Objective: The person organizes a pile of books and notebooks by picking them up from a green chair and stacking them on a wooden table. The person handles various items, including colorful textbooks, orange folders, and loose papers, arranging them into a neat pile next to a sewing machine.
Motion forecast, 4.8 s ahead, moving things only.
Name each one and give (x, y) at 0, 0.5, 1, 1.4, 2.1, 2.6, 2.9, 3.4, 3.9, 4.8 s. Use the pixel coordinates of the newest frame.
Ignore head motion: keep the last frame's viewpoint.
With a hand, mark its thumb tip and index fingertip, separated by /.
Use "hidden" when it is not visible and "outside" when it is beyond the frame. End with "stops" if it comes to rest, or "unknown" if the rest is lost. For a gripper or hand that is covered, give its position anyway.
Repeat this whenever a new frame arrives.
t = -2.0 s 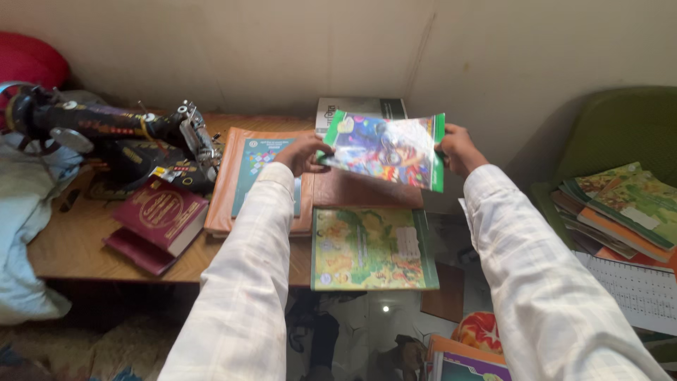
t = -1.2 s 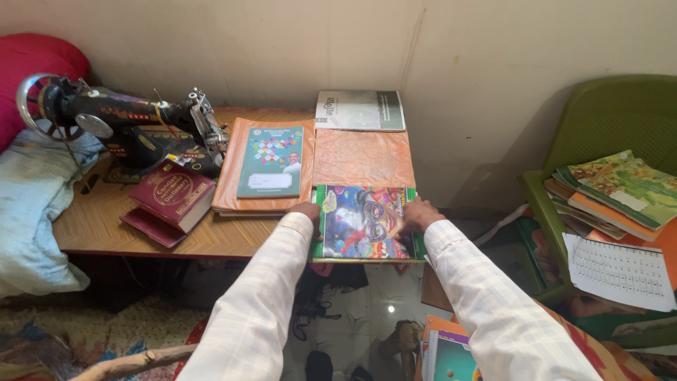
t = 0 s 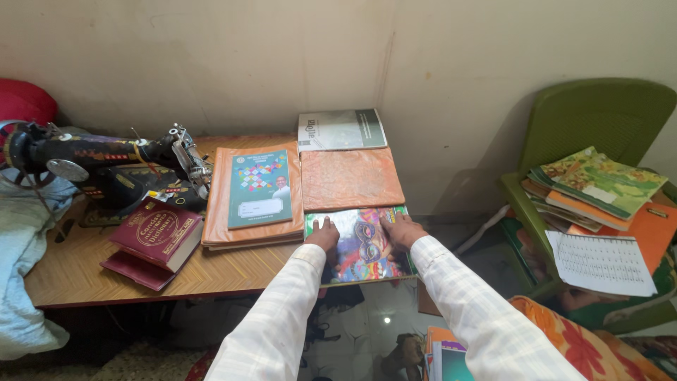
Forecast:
carnival mask cover notebook: (360, 244) (364, 251) (358, 268) stops
green and yellow illustrated notebook: (604, 182) (604, 182) (604, 182) (604, 182) (601, 197) (599, 209) (600, 216) (583, 144) (419, 114) (329, 131)
left hand: (333, 256)/(331, 223) (344, 237)/(339, 232) (475, 205)/(456, 187) (557, 217)/(543, 199) (560, 217)/(552, 204) (552, 222)/(538, 225) (565, 220)/(563, 220) (532, 141)/(533, 142) (366, 91)/(363, 85) (313, 154)/(285, 132)
right hand: (394, 262)/(381, 217) (393, 262)/(384, 223) (517, 225)/(531, 202) (619, 257)/(645, 250) (604, 234)/(621, 241) (605, 253)/(627, 254) (629, 251)/(640, 247) (643, 174)/(653, 164) (488, 104)/(489, 95) (361, 157)/(368, 140)

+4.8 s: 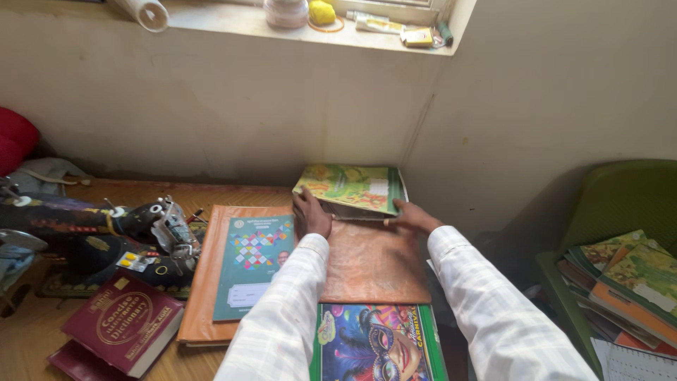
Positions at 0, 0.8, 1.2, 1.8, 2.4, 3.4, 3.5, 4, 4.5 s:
green and yellow illustrated notebook: (351, 188) (352, 194) (355, 198) (353, 192) (353, 197) (369, 200) (361, 204) stops
left hand: (331, 214)/(302, 187) (318, 220)/(314, 213) (321, 219)/(322, 221) (323, 217)/(334, 203) (325, 223)/(336, 209) (351, 223)/(354, 211) (372, 222)/(378, 206) (560, 280)/(555, 250) (641, 333)/(636, 298)
right hand: (386, 221)/(395, 198) (390, 221)/(397, 212) (395, 225)/(397, 223) (395, 220)/(392, 216) (388, 221)/(368, 205) (439, 253)/(443, 222) (468, 255)/(475, 224) (669, 347)/outside outside

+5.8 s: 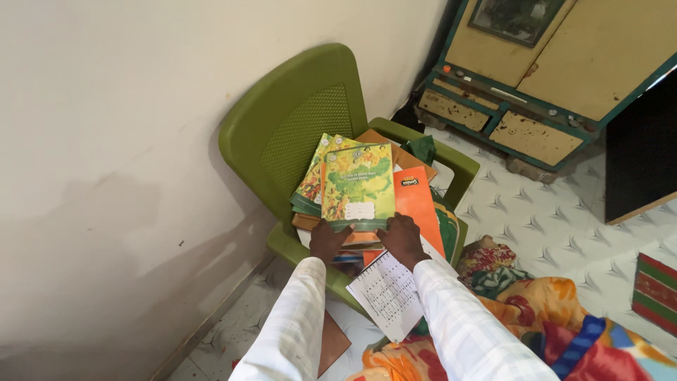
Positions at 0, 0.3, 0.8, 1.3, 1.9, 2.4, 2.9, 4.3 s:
green and yellow illustrated notebook: (359, 185) (360, 206) (351, 199) (147, 263) outside outside outside outside
left hand: (353, 229)/(330, 226) (340, 226)/(332, 227) (320, 228)/(307, 206) (13, 317)/(16, 297) outside outside outside outside
right hand: (378, 231)/(388, 226) (390, 231)/(407, 225) (388, 219)/(392, 213) (246, 254)/(254, 234) outside outside outside/(61, 374) outside

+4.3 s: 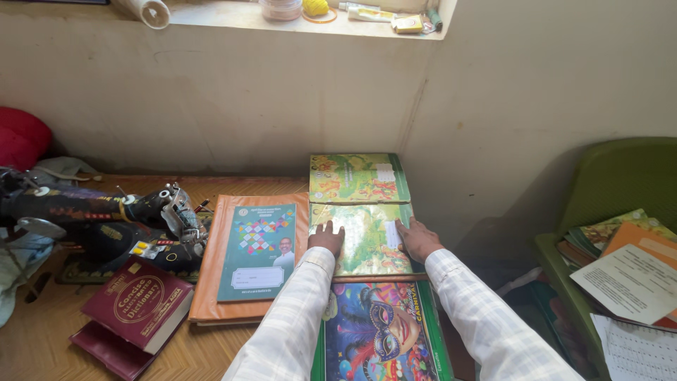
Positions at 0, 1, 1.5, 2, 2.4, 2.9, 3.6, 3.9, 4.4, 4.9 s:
green and yellow illustrated notebook: (365, 239) (370, 242) (375, 238) (378, 248) stops
handwritten white paper sheet: (637, 349) (637, 349) (637, 349) (637, 349) (637, 349) outside outside outside (655, 348) (653, 317)
printed exam paper: (628, 284) (628, 284) (628, 284) (628, 284) (628, 284) (641, 315) (617, 316) (627, 334) (614, 347) (626, 264)
left hand: (336, 239)/(342, 226) (341, 245)/(346, 218) (359, 251)/(358, 246) (524, 287)/(528, 262) (652, 353)/(646, 319) (603, 340)/(592, 310) (586, 315)/(580, 307) (598, 332)/(599, 323) (617, 320)/(613, 321) (632, 292)/(649, 267)
right hand: (401, 247)/(396, 219) (413, 243)/(408, 231) (415, 276)/(409, 253) (588, 338)/(604, 306) outside outside outside outside outside outside

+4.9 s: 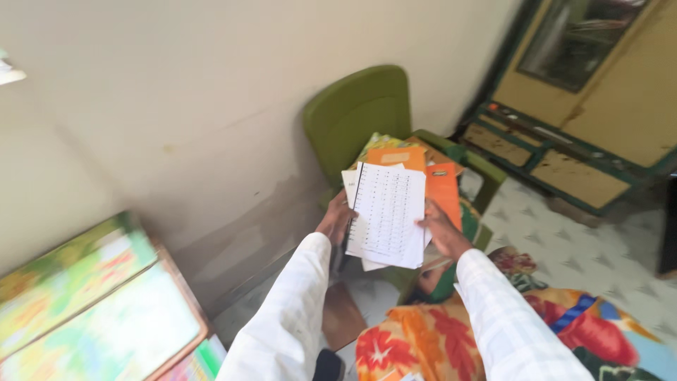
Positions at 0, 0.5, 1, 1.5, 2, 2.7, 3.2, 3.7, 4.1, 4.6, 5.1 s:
handwritten white paper sheet: (387, 214) (237, 239) outside (113, 334) (92, 348) (85, 343) (92, 347) (112, 323) (83, 360) stops
printed exam paper: (351, 188) (261, 300) hidden hidden hidden hidden hidden hidden hidden hidden hidden
left hand: (356, 214)/(359, 185) (194, 251)/(181, 228) outside outside outside (104, 380)/(46, 349) (118, 379)/(61, 348) (122, 342)/(100, 329) (255, 275)/(240, 256) (365, 254)/(352, 230) (369, 234)/(356, 225)
right hand: (415, 222)/(414, 199) (263, 238)/(275, 201) (81, 332)/(94, 311) (161, 306)/(155, 280) (144, 327)/(129, 304) (121, 371)/(110, 324) (130, 375)/(111, 326) (191, 306)/(190, 280) (310, 272)/(315, 245) (432, 261)/(444, 239) (423, 233)/(436, 233)

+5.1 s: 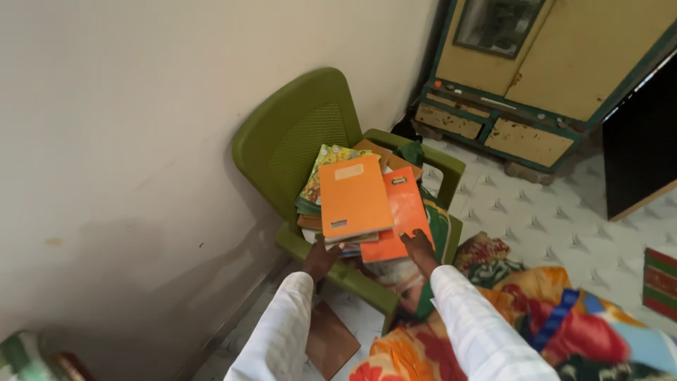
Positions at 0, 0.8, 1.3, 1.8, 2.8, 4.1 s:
light orange notebook: (354, 197) (344, 185) (283, 192) outside outside outside
left hand: (343, 245)/(327, 234) (319, 214)/(304, 208) (250, 223)/(214, 198) outside outside outside
right hand: (401, 230)/(414, 226) (378, 205)/(385, 204) (348, 196)/(333, 197) (207, 378)/(208, 361) outside outside

